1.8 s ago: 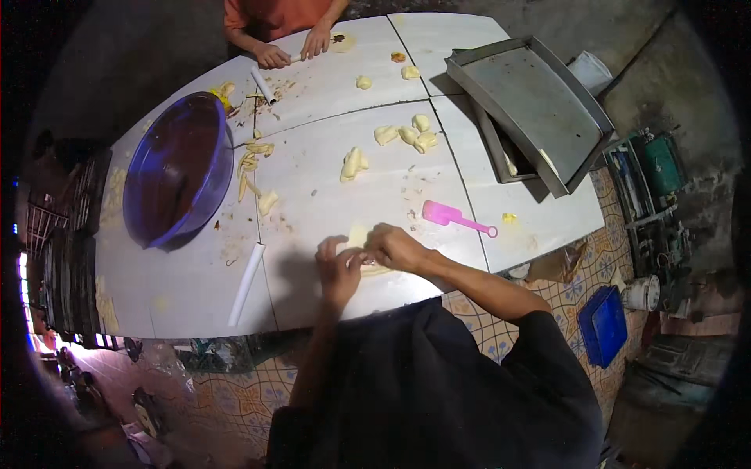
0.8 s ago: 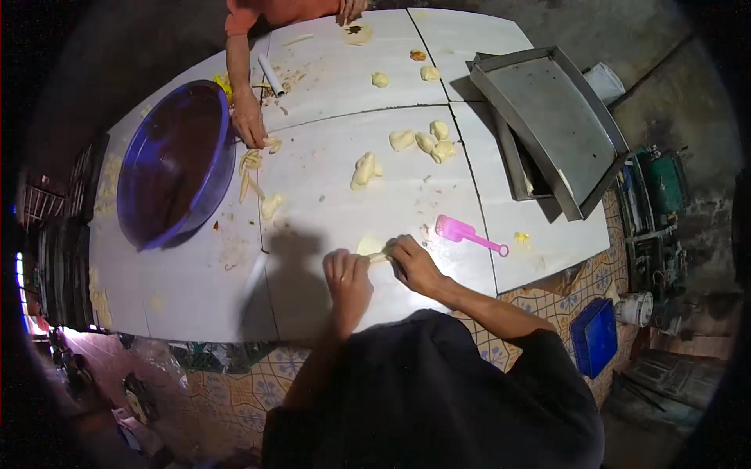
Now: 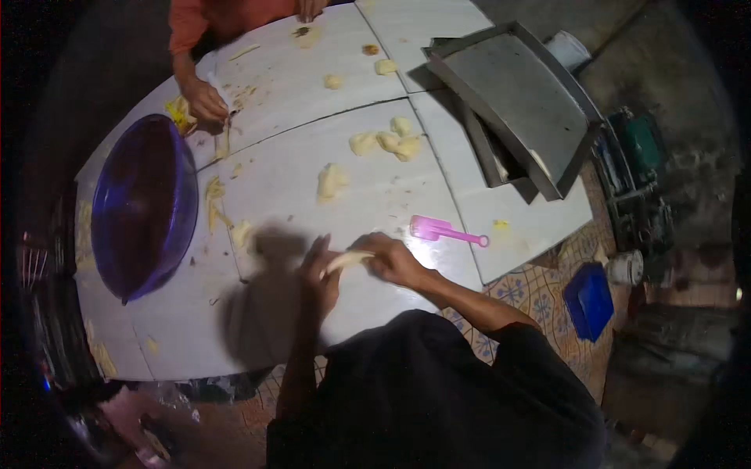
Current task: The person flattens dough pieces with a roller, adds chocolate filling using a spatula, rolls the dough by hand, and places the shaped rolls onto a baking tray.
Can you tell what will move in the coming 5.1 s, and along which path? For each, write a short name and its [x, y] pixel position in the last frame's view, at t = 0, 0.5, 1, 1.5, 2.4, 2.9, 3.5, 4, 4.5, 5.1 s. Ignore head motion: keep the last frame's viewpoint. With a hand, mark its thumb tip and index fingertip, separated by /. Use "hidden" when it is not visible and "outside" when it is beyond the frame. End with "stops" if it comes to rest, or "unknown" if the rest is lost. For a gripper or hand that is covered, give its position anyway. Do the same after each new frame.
white pipe dough roller: [236, 317] [236, 317] [236, 317] [236, 317] [236, 317] [236, 317] [236, 317] [240, 310] [354, 284] [335, 225]
pale dough piece: [347, 258] [372, 317] stops
pale dough piece: [332, 182] [332, 182] [332, 182] [332, 182] [345, 273] [339, 267] [339, 251] [345, 253] stops
left hand: [340, 265]/[331, 238] [363, 326]/[352, 302] [304, 308]/[293, 296] [292, 320]/[282, 315] [343, 269]/[346, 254] [329, 267]/[323, 251] [376, 282]/[343, 245] [252, 322]/[237, 310] [329, 292]/[331, 277] [320, 198]/[297, 172]
right hand: [370, 260]/[355, 248] [494, 239]/[504, 222] [332, 288]/[317, 261] [329, 284]/[314, 276] [418, 164]/[410, 159] [341, 267]/[334, 251] [367, 271]/[354, 246] [375, 270]/[365, 242] [378, 280]/[370, 262] [411, 190]/[411, 179]

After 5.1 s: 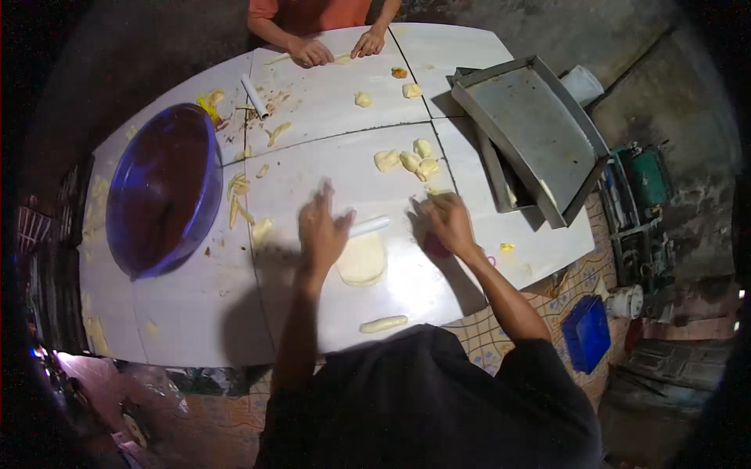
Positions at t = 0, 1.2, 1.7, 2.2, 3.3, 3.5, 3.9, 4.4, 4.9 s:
pink plastic spatula: [440, 246] [193, 250] [248, 221] [375, 265] [443, 253] stops
white pipe dough roller: [354, 230] [250, 358] [248, 338] [242, 337] [234, 317] [229, 312] stops
pale dough piece: [361, 258] [361, 258] [361, 258] [361, 258] [361, 258] [361, 258] [359, 253] [350, 246] [346, 232]
thin banana slice: hidden hidden hidden hidden [289, 224] [348, 262] [362, 266] hidden hidden
left hand: [341, 204]/[322, 176] [269, 325]/[258, 317] [259, 327]/[248, 309] [246, 322]/[233, 309] [259, 303]/[244, 285] [324, 284]/[321, 267] [350, 270]/[350, 267] [344, 259]/[343, 246] [334, 217]/[312, 193]
right hand: [427, 205]/[428, 195] [205, 211]/[202, 206] [267, 211]/[257, 217] [385, 277]/[375, 259] [304, 223]/[290, 215] [363, 262]/[350, 253] [379, 268]/[375, 262] [371, 254]/[367, 243] [351, 207]/[354, 186]

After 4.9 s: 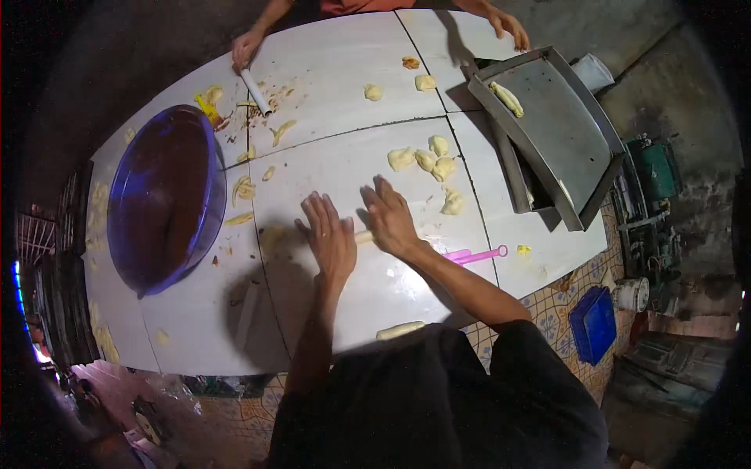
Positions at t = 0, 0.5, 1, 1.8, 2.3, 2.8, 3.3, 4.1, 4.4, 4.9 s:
pink plastic spatula: [471, 257] [471, 257] [471, 257] [471, 257] [471, 257] [471, 257] [471, 257] [471, 257] [471, 257] [449, 263]
white pipe dough roller: [248, 314] [248, 314] [248, 314] [248, 314] [248, 314] [248, 314] [248, 314] [375, 317] [372, 269] [342, 248]
pale dough piece: [400, 331] [400, 331] [399, 335] [536, 148] [543, 155] stops
pale dough piece: [364, 237] [392, 313] [395, 324] [539, 145] [548, 152] stops
pale dough piece: [452, 203] [452, 203] [452, 203] [452, 203] [441, 218] [371, 289] stops
left hand: [351, 221]/[328, 196] [375, 315]/[377, 291] [380, 325]/[377, 300] [335, 323]/[330, 311] [272, 314]/[269, 304] [367, 295]/[340, 276] [328, 306]/[303, 285] [347, 322]/[347, 302] [345, 234]/[324, 210] [343, 247]/[348, 215]
right hand: [370, 211]/[372, 188] [414, 307]/[396, 296] [400, 331]/[386, 308] [542, 132]/[540, 123] [426, 225]/[429, 208] [391, 291]/[387, 270] [394, 300]/[387, 278] [404, 306]/[398, 291] [386, 248]/[384, 231] [462, 256]/[463, 240]

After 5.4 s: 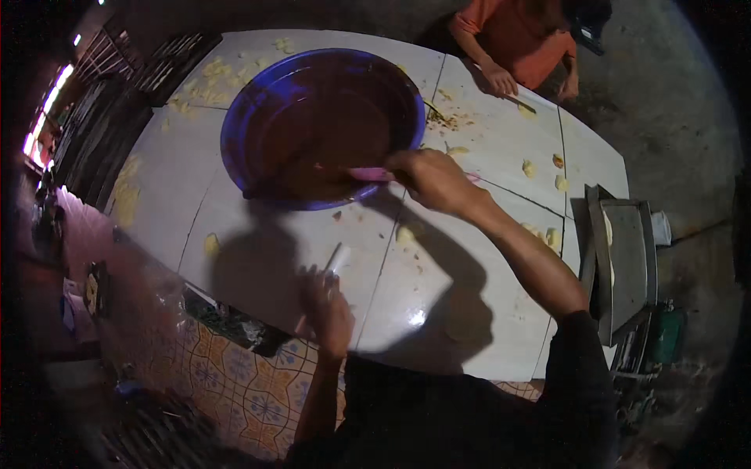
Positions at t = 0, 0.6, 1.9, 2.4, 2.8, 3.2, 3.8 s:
pink plastic spatula: [381, 175] [339, 179] [540, 310] stops
thin banana slice: [389, 196] [389, 196] [389, 196] [383, 192] [398, 193] [465, 274] [464, 321]
left hand: [334, 294]/[332, 280] [365, 331]/[361, 319] [345, 316]/[343, 305] [358, 320]/[356, 313] [352, 320]/[354, 312] [375, 312]/[378, 303] [446, 305]/[450, 298]
right hand: [399, 184]/[390, 172] [344, 177]/[347, 176] [469, 261]/[470, 255] [387, 197]/[389, 193] [398, 186]/[405, 185] [462, 277]/[452, 264] [462, 312]/[461, 300]

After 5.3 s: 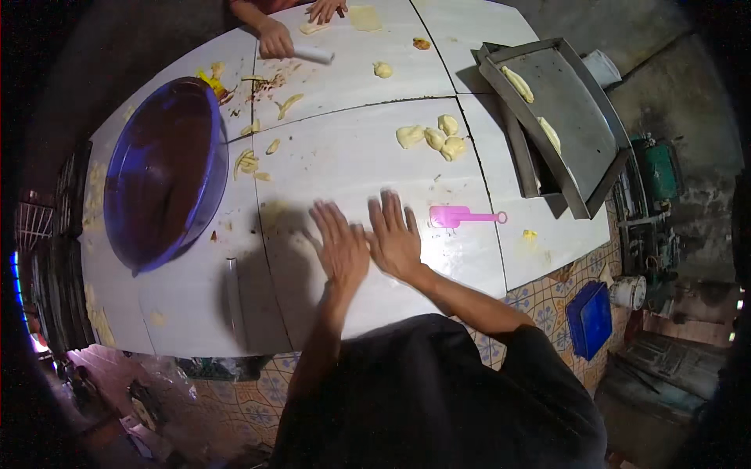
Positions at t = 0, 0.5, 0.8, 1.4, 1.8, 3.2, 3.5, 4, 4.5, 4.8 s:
white pipe dough roller: [235, 301] [235, 301] [235, 301] [235, 301] [235, 301] [235, 301] [237, 302] [372, 259] [372, 233] [361, 222]
pale dough piece: [370, 239] [369, 241] [394, 311] stops
pale dough piece: [453, 148] [453, 148] [453, 148] [453, 148] [453, 148] [378, 257] stops
left hand: [357, 224]/[329, 203] [359, 247]/[358, 217] [376, 323]/[378, 303] [326, 306]/[313, 289] [326, 309]/[318, 293] [395, 278]/[372, 237] [270, 296]/[241, 291] [343, 268]/[347, 253] [348, 200]/[326, 175] [365, 207]/[361, 173]
right hand: [368, 230]/[377, 197] [386, 246]/[378, 232] [434, 301]/[420, 281] [417, 273]/[412, 252] [364, 229]/[368, 194] [388, 265]/[380, 240] [398, 265]/[389, 239] [400, 253]/[394, 239] [386, 209]/[385, 192] [443, 197]/[447, 179]

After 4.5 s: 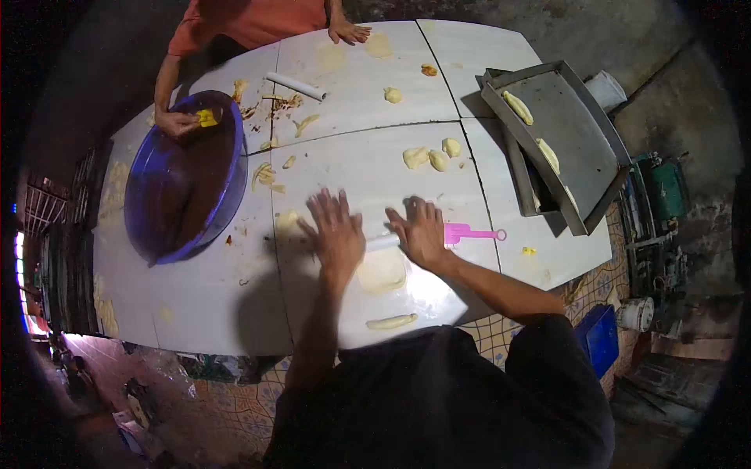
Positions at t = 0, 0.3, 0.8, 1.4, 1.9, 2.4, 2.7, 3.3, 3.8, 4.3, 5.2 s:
pink plastic spatula: [467, 233] [467, 233] [319, 201] [216, 216] [359, 235] [413, 275] [461, 229] stops
white pipe dough roller: [375, 244] [365, 232] [271, 324] [275, 320] [271, 319] [265, 316] [273, 320] [264, 302] stops
pale dough piece: [381, 271] [381, 271] [381, 271] [381, 271] [381, 271] [381, 271] [381, 271] [381, 271] [374, 263] [374, 262] [379, 249]
thin banana slice: hidden hidden [272, 190] [272, 190] [272, 190] [272, 190] [272, 190] [338, 219] [373, 281] [375, 279] hidden
left hand: [354, 214]/[335, 189] [370, 220]/[367, 188] [282, 317]/[269, 297] [290, 316]/[282, 306] [280, 318]/[271, 301] [269, 315]/[255, 299] [277, 318]/[266, 303] [286, 296]/[270, 277] [360, 280]/[363, 269] [377, 285]/[377, 276] [375, 265]/[365, 246]
right hand: [390, 223]/[389, 207] [444, 213]/[448, 196] [351, 191]/[345, 185] [224, 207]/[219, 213] [385, 234]/[364, 240] [423, 282]/[422, 270] [381, 217]/[381, 210] [348, 224]/[337, 215] [386, 263]/[376, 252] [398, 272]/[388, 265] [390, 259]/[390, 236]

